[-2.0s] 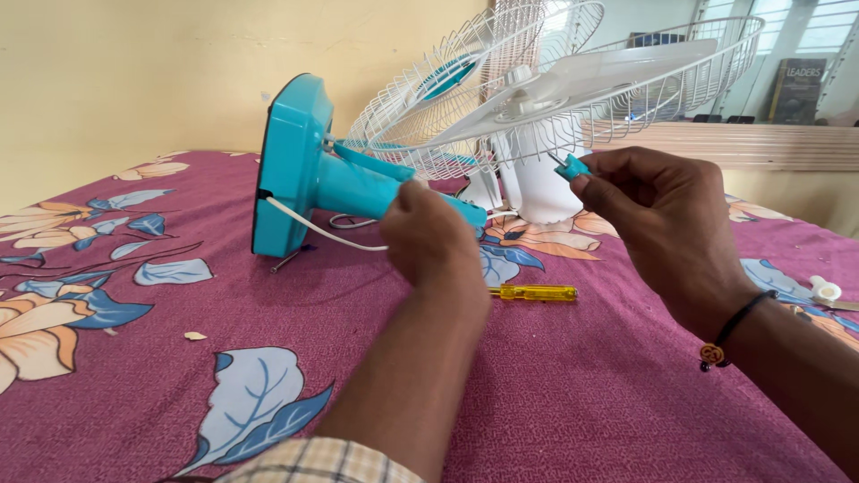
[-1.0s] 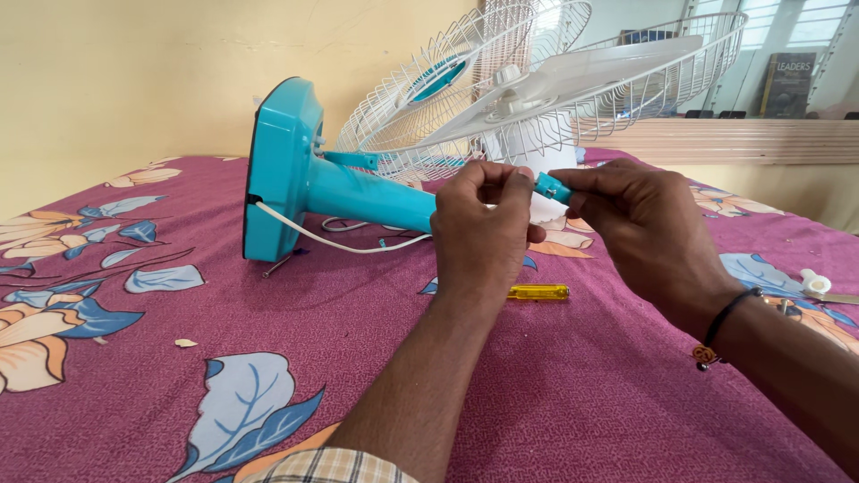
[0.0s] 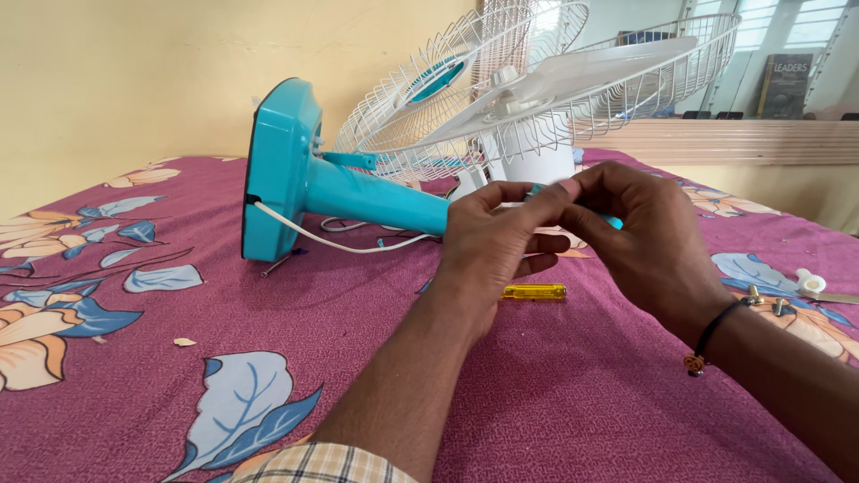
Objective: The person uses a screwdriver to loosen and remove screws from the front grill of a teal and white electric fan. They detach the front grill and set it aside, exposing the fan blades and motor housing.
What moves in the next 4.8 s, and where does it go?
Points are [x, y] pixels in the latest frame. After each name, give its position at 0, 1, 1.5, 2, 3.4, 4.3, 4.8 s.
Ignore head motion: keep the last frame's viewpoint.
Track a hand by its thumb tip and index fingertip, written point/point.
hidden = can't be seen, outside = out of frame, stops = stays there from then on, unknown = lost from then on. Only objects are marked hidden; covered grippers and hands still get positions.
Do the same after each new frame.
teal plastic rim ring: [607, 221] [628, 221] [635, 216] [642, 213] [632, 150] [630, 128] [613, 148]
left hand: [562, 191]/[546, 200] [500, 233]/[501, 232] [500, 230]/[504, 225] [514, 225]/[515, 219] [363, 150]/[359, 171] [378, 156]/[371, 168] [365, 157]/[354, 154]
right hand: [561, 207]/[562, 202] [723, 239]/[730, 238] [675, 254]/[679, 254] [696, 228]/[690, 235] [615, 234]/[603, 259] [639, 220]/[625, 246] [636, 227]/[624, 239]

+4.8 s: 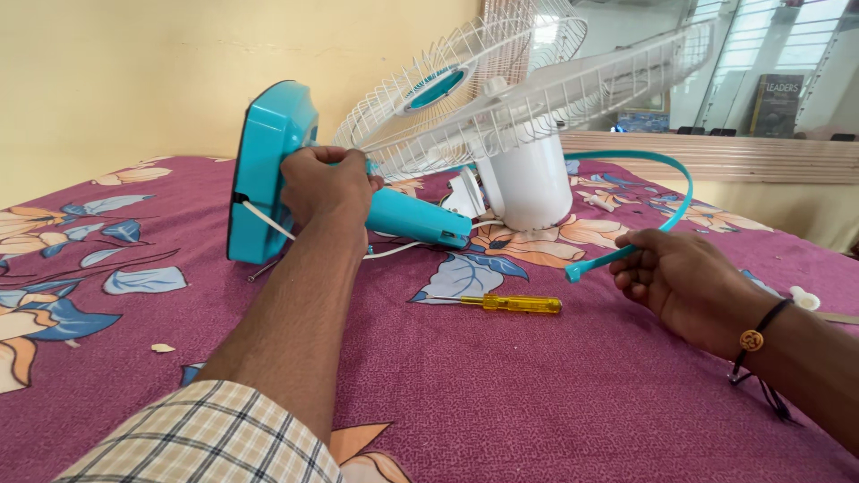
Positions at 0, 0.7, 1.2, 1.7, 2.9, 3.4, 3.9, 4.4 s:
teal plastic rim ring: [611, 154] [594, 43] outside [635, 14] outside [438, 1] [787, 146] outside
left hand: [358, 160]/[348, 156] [353, 158]/[342, 155] [383, 176]/[379, 166] [414, 179]/[407, 165] [199, 229]/[85, 190] [443, 183]/[392, 117] [590, 225]/[562, 209] [599, 256]/[577, 259]
right hand: [633, 235]/[621, 247] [640, 232]/[624, 240] [627, 236]/[615, 249] [656, 243]/[637, 252] [621, 209]/[644, 180] [758, 269]/[728, 280] [787, 281]/[767, 299] [797, 277]/[779, 308]

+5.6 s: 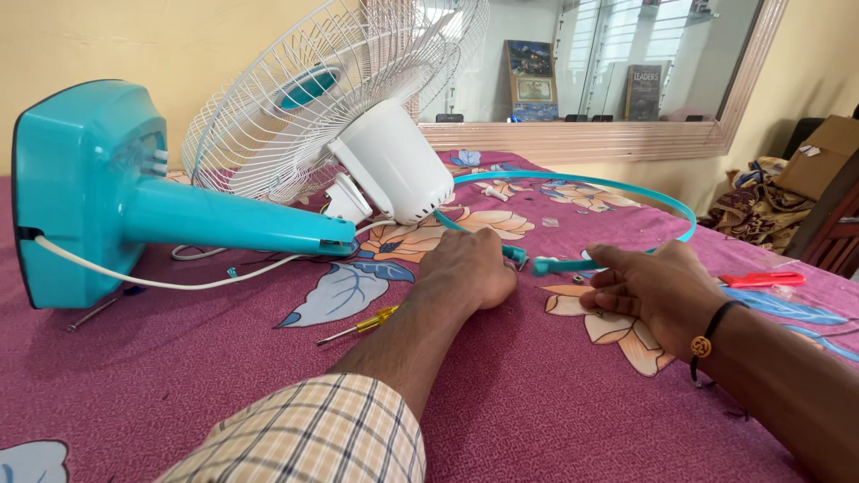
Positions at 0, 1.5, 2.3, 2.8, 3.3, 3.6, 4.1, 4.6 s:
teal plastic rim ring: [611, 184] [634, 195] [679, 223] stops
white wire front grill with teal badge: [309, 87] [309, 87] [309, 87] [309, 87] [309, 87] [273, 76] [268, 46] outside
teal and white fan body: [346, 197] [346, 197] [365, 187] [320, 194] [322, 197] [317, 198] [325, 197] [327, 196]
left hand: [505, 274]/[483, 255] [328, 77]/[263, 5] [335, 115]/[303, 120] [285, 58]/[276, 84] [278, 108]/[209, 19] [293, 144]/[253, 78] [249, 11]/outside outside
right hand: [596, 248]/[601, 274] [503, 263]/[497, 261] outside/[560, 50] [504, 24]/[525, 69] [451, 46]/[488, 74] [456, 50]/[491, 83] [481, 106]/[482, 128] [511, 226]/[498, 245]

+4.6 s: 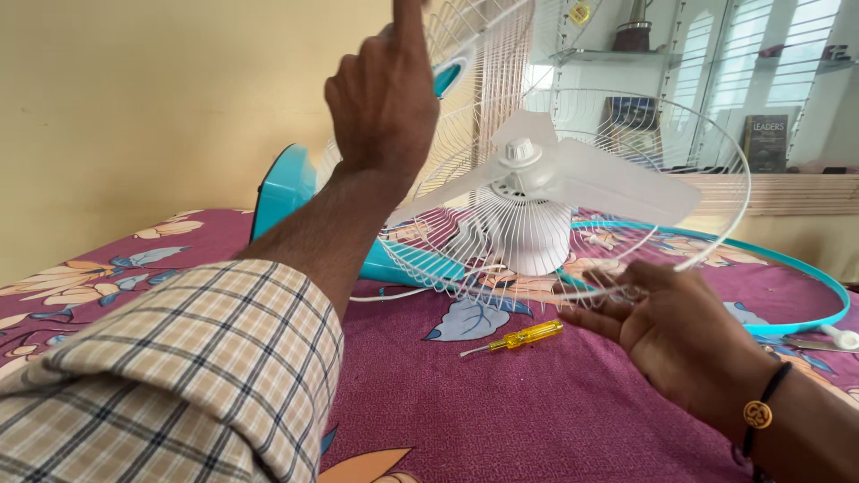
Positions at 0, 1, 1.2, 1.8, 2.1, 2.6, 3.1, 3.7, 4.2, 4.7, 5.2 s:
white wire front grill with teal badge: [446, 78] [389, 41] [425, 58] [500, 114] [523, 125] [528, 125] [522, 120] [521, 125] [563, 83] [547, 89] [535, 104]
teal and white fan body: [472, 231] [465, 230] [463, 233] [453, 220] [453, 220] [453, 220] [463, 246] [459, 244] [459, 244] [459, 239] [451, 230]
left hand: [409, 57]/outside [326, 32]/[315, 20] [427, 73]/[402, 39] [555, 300]/[565, 215] [570, 295]/[548, 237] [365, 285]/[391, 287] [343, 235]/[390, 257] [385, 270]/[425, 292] [442, 262]/[453, 280] [396, 262]/[386, 268] [368, 242]/[365, 248]
right hand: [627, 262]/[614, 278] [638, 285]/[639, 294] [648, 285]/[685, 293] [696, 156]/[634, 183] [677, 202]/[658, 199] [688, 206]/[666, 206] [705, 196]/[661, 211] [698, 199]/[671, 207] [748, 185]/[713, 187] [748, 184]/[711, 190] [748, 192]/[710, 201]

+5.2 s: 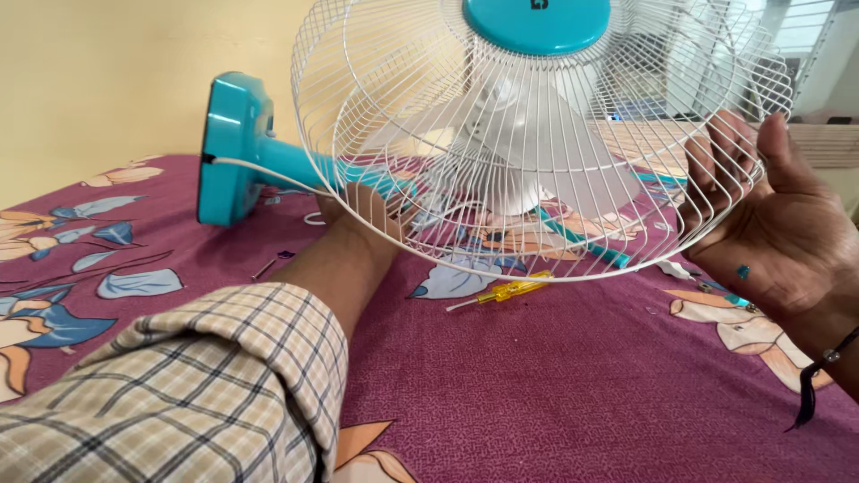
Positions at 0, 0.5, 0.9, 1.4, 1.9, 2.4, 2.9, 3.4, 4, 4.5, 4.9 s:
white wire front grill with teal badge: [536, 19] [533, 33] [567, 27] [563, 30] [575, 17] outside outside [516, 102] [485, 142] [487, 170] [492, 178]
teal and white fan body: [436, 177] [428, 164] [420, 160] [424, 168] [426, 156] stops
yellow screwdriver: [505, 291] [505, 291] [505, 291] [505, 291] [503, 295] [364, 223] [298, 198] [343, 230] [332, 233] [276, 216] [224, 144]
left hand: [343, 190]/[341, 198] [339, 166]/[340, 176] [343, 161]/[345, 173] [390, 204]/[380, 214] [491, 310]/[468, 301] [334, 231]/[330, 246] [284, 214]/[300, 239] [328, 240]/[324, 250] [315, 241]/[315, 252] [263, 230]/[261, 240] [211, 174]/[212, 183]
right hand: [779, 124]/[731, 137] [769, 113]/[727, 122] [797, 122]/[744, 133] [813, 130]/[767, 135] [856, 124]/[807, 121] outside [711, 79]/outside [586, 272]/[578, 197] [567, 311]/[546, 282] [577, 364]/[546, 325] [555, 397]/[521, 351]

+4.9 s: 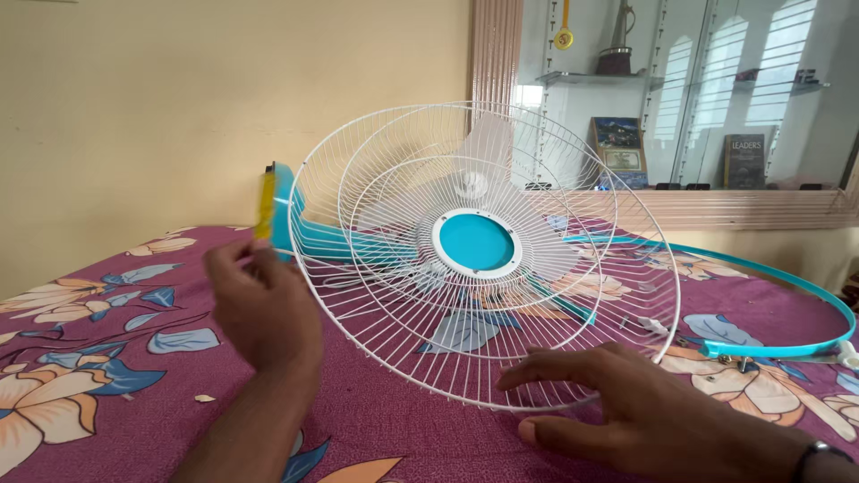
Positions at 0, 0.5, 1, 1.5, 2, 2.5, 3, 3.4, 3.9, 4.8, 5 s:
white wire front grill with teal badge: [476, 243] [501, 264] [508, 300] [508, 300] [508, 300] [505, 298] [437, 271] [468, 275] [511, 279] stops
yellow screwdriver: [264, 221] [281, 174] [446, 188] [518, 246] [543, 249] [571, 234] [581, 248] [584, 234] [583, 227] [565, 198] [550, 224]
left hand: [253, 244]/[252, 251] [263, 191]/[259, 205] [427, 183]/[419, 199] [490, 240]/[498, 266] [538, 278]/[516, 278] [539, 367]/[486, 336] [475, 330]/[428, 306] [504, 342]/[457, 309] [545, 354]/[494, 319] [525, 351]/[441, 245] [528, 340]/[447, 242]
right hand: [534, 426]/[509, 389] [543, 454]/[525, 447] [544, 366]/[521, 361] [560, 238]/[541, 262] [585, 220]/[559, 246] [607, 204]/[582, 234] [606, 219]/[583, 245] [611, 199]/[594, 232] [598, 189]/[590, 211] [576, 161]/[575, 180] [557, 187]/[555, 201]

